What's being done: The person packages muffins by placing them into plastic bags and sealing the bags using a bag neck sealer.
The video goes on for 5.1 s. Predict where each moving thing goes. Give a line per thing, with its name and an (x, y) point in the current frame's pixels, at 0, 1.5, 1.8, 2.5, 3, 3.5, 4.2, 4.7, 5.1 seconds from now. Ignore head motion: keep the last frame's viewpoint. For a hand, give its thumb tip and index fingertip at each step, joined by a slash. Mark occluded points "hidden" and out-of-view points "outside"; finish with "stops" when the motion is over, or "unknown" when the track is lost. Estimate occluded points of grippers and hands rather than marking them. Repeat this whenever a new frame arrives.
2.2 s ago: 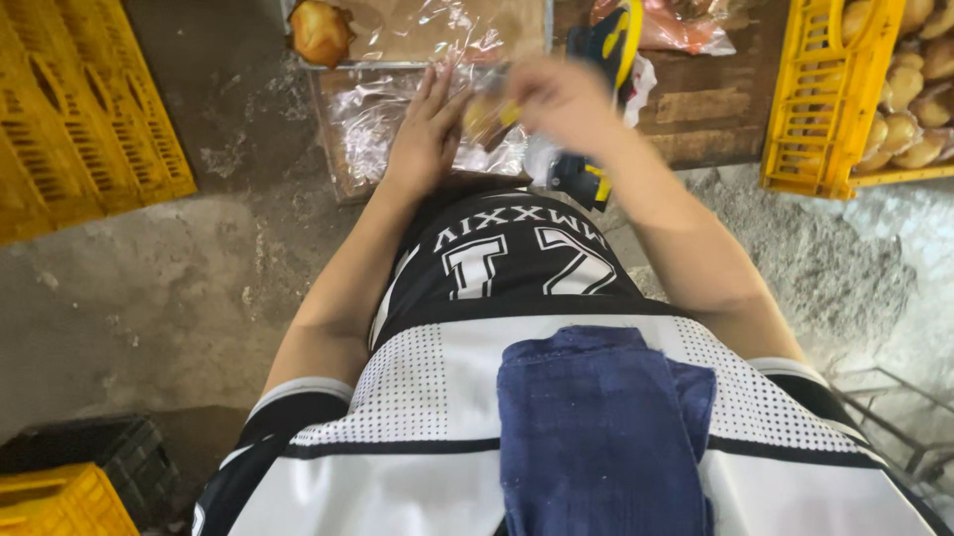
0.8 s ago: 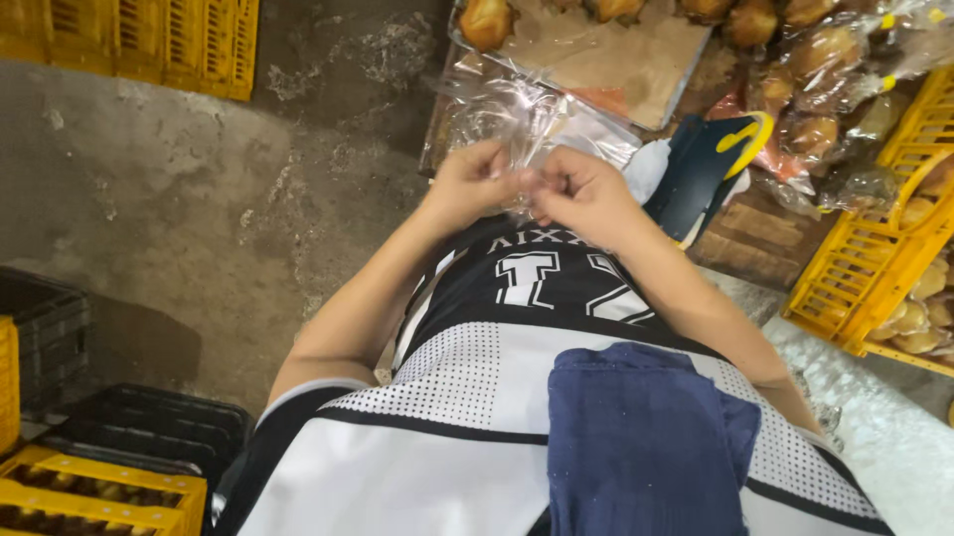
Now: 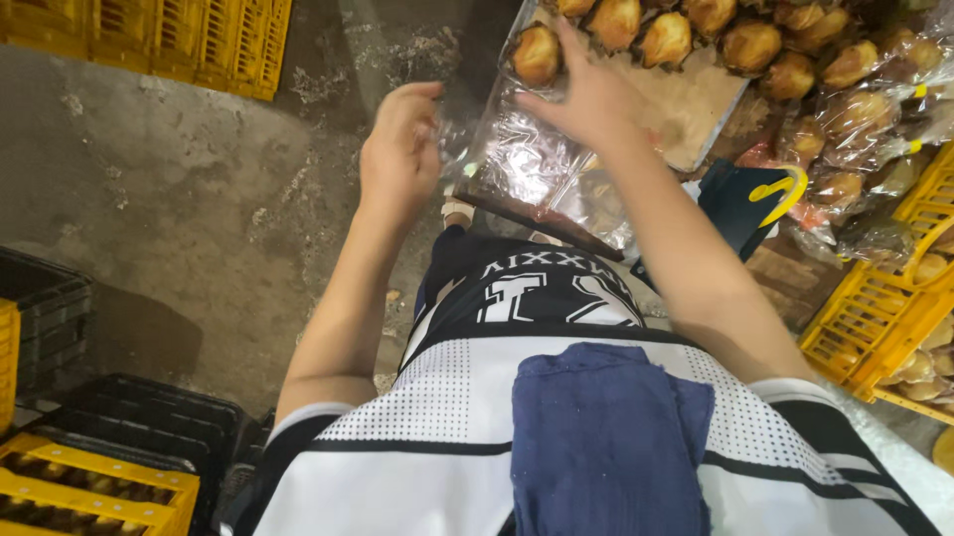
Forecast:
clear plastic bag: (456, 146) (633, 222) (451, 240) (603, 343) (635, 299) (619, 294) hidden hidden hidden
golden muffin: (535, 55) (603, 219) (596, 261) (584, 334) (585, 321) (587, 308) hidden hidden hidden
clear plastic bag: hidden hidden hidden hidden hidden hidden (730, 285) (689, 211) (626, 166)
left hand: (425, 140)/(433, 117) (607, 226)/(662, 201) (452, 287)/(467, 262) (621, 347)/(596, 340) (628, 296)/(616, 287) (620, 295)/(606, 288) (714, 265)/(739, 241) (644, 198)/(650, 191) (582, 151)/(575, 158)
right hand: (535, 111)/(557, 43) (612, 226)/(635, 181) (477, 255)/(472, 232) (642, 377)/(648, 359) (655, 314)/(654, 311) (659, 343)/(674, 329) (761, 279)/(780, 230) (690, 268)/(734, 196) (661, 207)/(678, 147)

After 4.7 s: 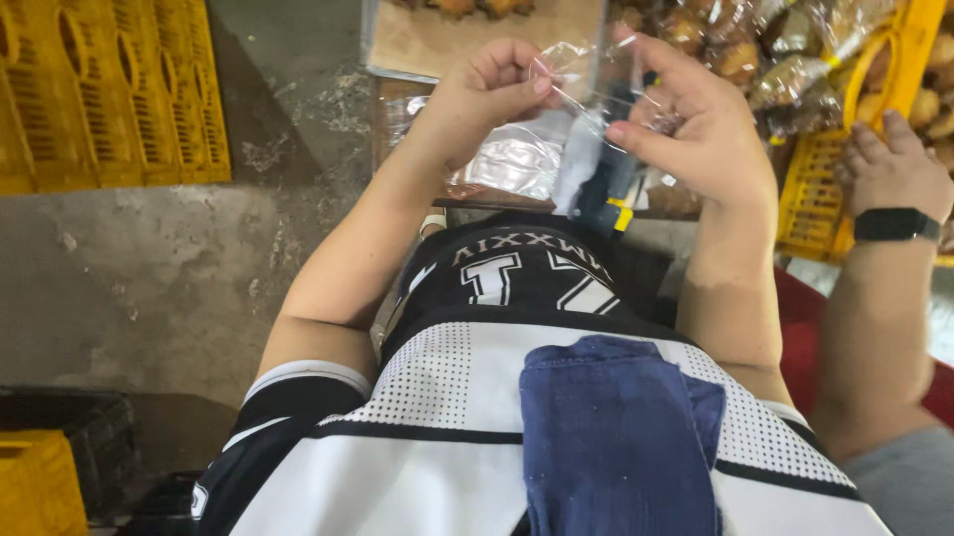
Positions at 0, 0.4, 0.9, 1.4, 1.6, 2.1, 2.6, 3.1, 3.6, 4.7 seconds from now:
clear plastic bag: (593, 82) (517, 64) (432, 81) (368, 57) (395, 32) (440, 53) (471, 80) (600, 114) (612, 227) (814, 48)
golden muffin: outside outside outside outside outside (430, 20) (433, 80) (516, 169) (580, 238) (809, 59)
left hand: (545, 88)/(552, 82) (466, 64)/(465, 75) (436, 94)/(427, 99) (352, 50)/(340, 35) (359, 30)/(369, 16) (424, 59)/outside (455, 103)/(478, 28) (567, 170)/(575, 153) (610, 242)/(611, 235) (483, 130)/(474, 95)
right hand: (615, 139)/(627, 45) (569, 93)/(562, 25) (451, 117)/(461, 88) outside outside (469, 70)/(436, 48) (500, 111)/(499, 60) (654, 97)/(648, 92) (624, 240)/(628, 235) (784, 77)/(858, 25)

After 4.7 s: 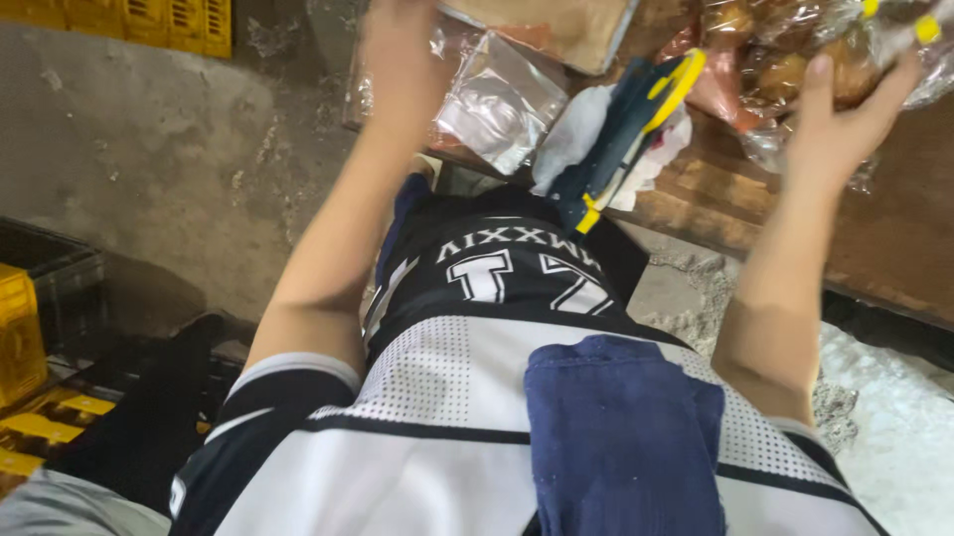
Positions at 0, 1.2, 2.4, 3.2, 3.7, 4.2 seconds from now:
clear plastic bag: hidden (387, 77) outside (402, 9) (355, 15) outside
left hand: (458, 62)/(453, 14) (353, 35)/(350, 26) (314, 21)/outside (325, 86)/(307, 75) outside outside
right hand: (807, 89)/(906, 47) (447, 128)/(437, 96) (389, 45)/(403, 34) outside outside outside

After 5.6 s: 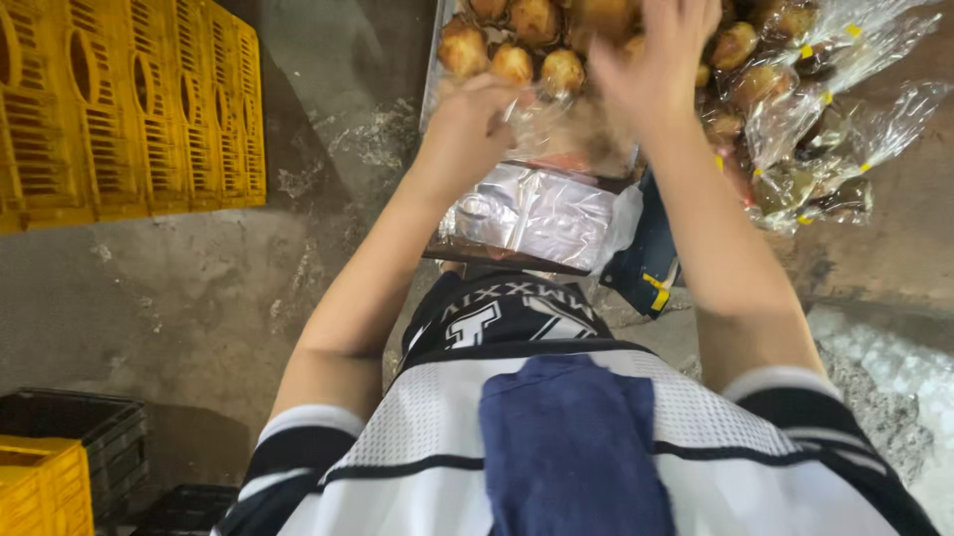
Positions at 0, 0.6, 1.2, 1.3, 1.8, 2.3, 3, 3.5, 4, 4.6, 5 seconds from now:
clear plastic bag: (549, 127) (573, 185) (581, 209) (581, 212) (579, 304) (589, 277) (793, 178) hidden hidden hidden hidden
golden muffin: (634, 57) (590, 196) (577, 262) (575, 271) (567, 312) hidden hidden hidden hidden hidden hidden
clear plastic bag: hidden hidden hidden hidden hidden hidden (655, 194) (585, 140) (629, 183) (631, 172) (582, 174)
left hand: (510, 122)/(527, 93) (558, 201)/(603, 146) (567, 238)/(589, 143) (605, 278)/(619, 217) (601, 297)/(586, 285) (596, 280)/(588, 273) (671, 158)/(698, 133) (611, 143)/(637, 110) (593, 164)/(594, 162) (582, 194)/(580, 136) (529, 130)/(522, 141)
right hand: (610, 51)/outside (611, 228)/(591, 195) (600, 204)/(624, 220) (594, 215)/(624, 235) (608, 303)/(630, 272) (610, 279)/(611, 293) (791, 201)/(830, 181) (669, 120)/(675, 119) (679, 144)/(678, 152) (684, 149)/(682, 159) (641, 230)/(645, 220)

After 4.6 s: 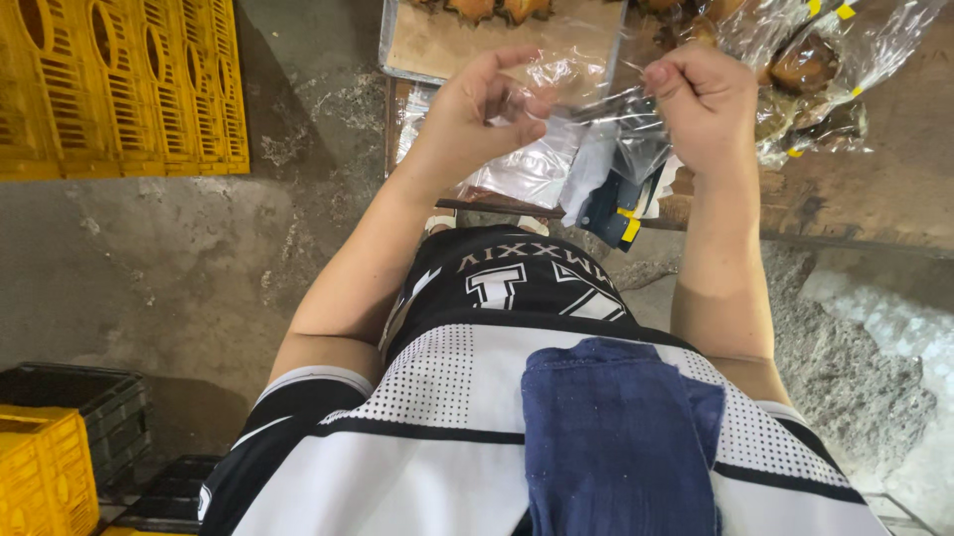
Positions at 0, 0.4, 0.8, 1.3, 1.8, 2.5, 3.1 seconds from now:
clear plastic bag: (596, 101) (544, 109) (508, 73) (504, 145) (511, 137) (509, 91) (557, 160)
golden muffin: (525, 6) (525, 6) (525, 6) (525, 6) (525, 6) (553, 5) hidden
left hand: (543, 128)/(536, 61) (479, 59)/(474, 74) (443, 100)/(411, 84) (510, 141)/(500, 133) (461, 118)/(478, 113) (497, 79)/(509, 36) (532, 158)/(579, 105)
right hand: (654, 70)/(653, 84) (613, 169)/(617, 158) (594, 74)/(601, 94) (499, 103)/(504, 119) (532, 110)/(559, 107) (536, 60)/(586, 10) (543, 188)/(543, 159)

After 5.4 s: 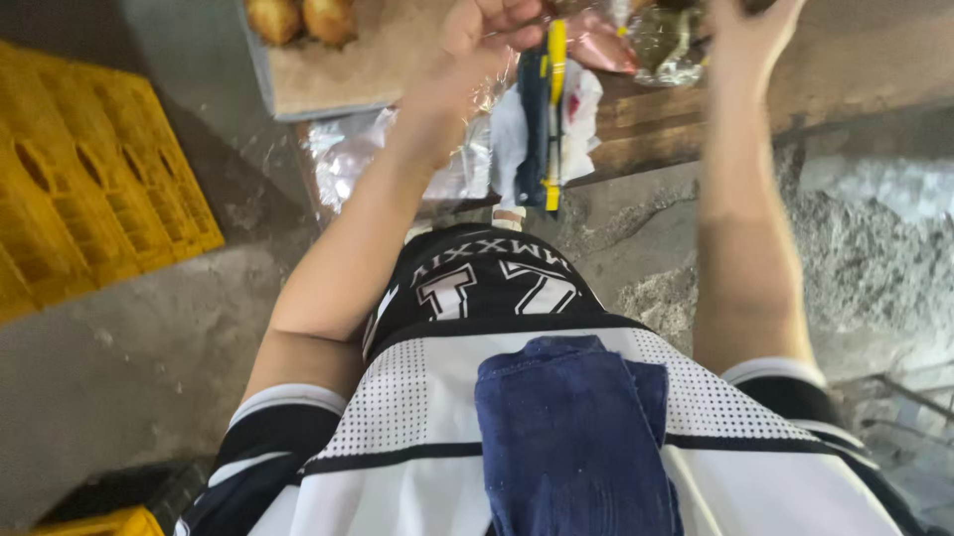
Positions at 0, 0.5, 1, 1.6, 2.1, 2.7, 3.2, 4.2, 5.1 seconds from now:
clear plastic bag: (489, 82) (414, 68) (369, 76) (391, 132) (373, 128) (296, 124) (387, 116) (557, 133) (537, 199)
golden muffin: (328, 18) (328, 18) (328, 18) (328, 18) (328, 18) (344, 14) (370, 112) hidden (505, 217)
left hand: (526, 64)/outside (431, 78)/(429, 59) (270, 90)/(260, 89) (373, 139)/(368, 142) (347, 158)/(340, 173) (336, 177)/(331, 141) (385, 137)/(377, 81) (532, 175)/(527, 164) (533, 187)/(530, 191)

